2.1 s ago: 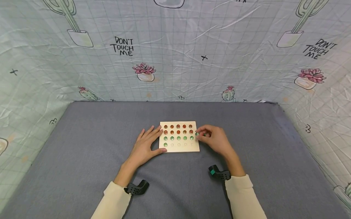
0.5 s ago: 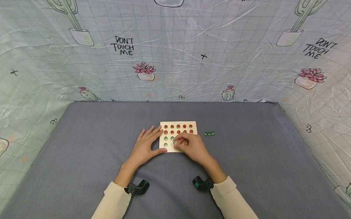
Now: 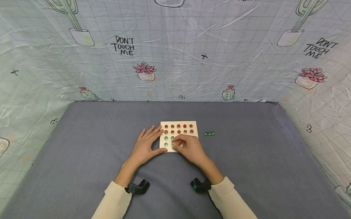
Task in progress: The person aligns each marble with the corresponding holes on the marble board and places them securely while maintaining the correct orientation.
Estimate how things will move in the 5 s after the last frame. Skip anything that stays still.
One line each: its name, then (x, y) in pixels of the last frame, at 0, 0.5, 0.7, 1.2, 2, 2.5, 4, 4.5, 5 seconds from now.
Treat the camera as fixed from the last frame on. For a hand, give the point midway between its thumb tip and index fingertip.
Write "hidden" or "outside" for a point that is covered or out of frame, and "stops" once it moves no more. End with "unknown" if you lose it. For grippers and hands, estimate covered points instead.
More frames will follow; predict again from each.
right hand: (171, 145) (171, 145) (171, 145) (171, 146) (171, 145) (175, 141) (206, 133) stops

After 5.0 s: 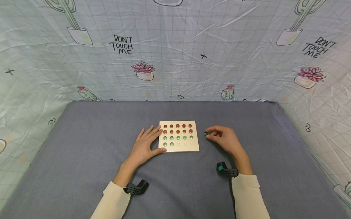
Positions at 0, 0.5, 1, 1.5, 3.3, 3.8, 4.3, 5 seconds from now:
green glass marble: (205, 134) (205, 134) (206, 134) (207, 135) (206, 138) (201, 138) (195, 140) (186, 142)
right hand: (205, 135) (204, 135) (204, 135) (205, 136) (203, 140) (199, 139) (193, 141) (184, 144)

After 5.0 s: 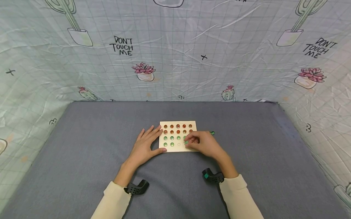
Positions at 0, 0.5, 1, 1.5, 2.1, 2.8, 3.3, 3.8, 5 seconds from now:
green glass marble: (186, 143) (182, 144) stops
right hand: (184, 144) (179, 146) (177, 146) (177, 146) (177, 146) (176, 146) (179, 143) (188, 137) (208, 134)

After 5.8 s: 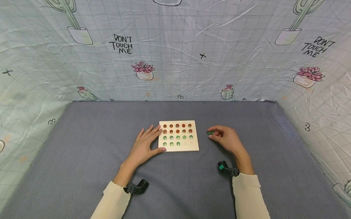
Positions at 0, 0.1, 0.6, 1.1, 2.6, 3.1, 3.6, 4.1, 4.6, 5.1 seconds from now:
green glass marble: (208, 133) (208, 133) (209, 134) (208, 136) (204, 135) (198, 136) (191, 140) (187, 142) (186, 144) (185, 144)
right hand: (208, 134) (208, 134) (207, 135) (207, 136) (201, 135) (196, 137) (189, 141) (184, 144) (182, 146) (181, 146)

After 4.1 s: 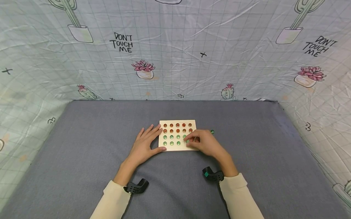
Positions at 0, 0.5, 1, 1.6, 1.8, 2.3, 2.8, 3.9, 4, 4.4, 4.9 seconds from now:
right hand: (184, 143) (182, 145) (181, 145) (183, 145) (183, 145) (191, 138) (199, 134) (214, 130) (213, 131) (211, 133) (210, 133)

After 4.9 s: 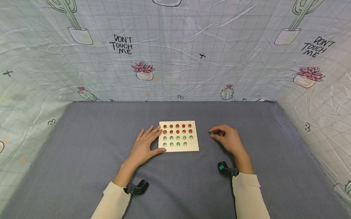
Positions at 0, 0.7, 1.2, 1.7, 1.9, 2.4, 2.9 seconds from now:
green glass marble: (212, 133) (211, 133) (211, 132) (206, 133) (203, 133) (198, 137) (193, 141)
right hand: (210, 134) (210, 133) (209, 133) (204, 133) (202, 134) (195, 138) (191, 142)

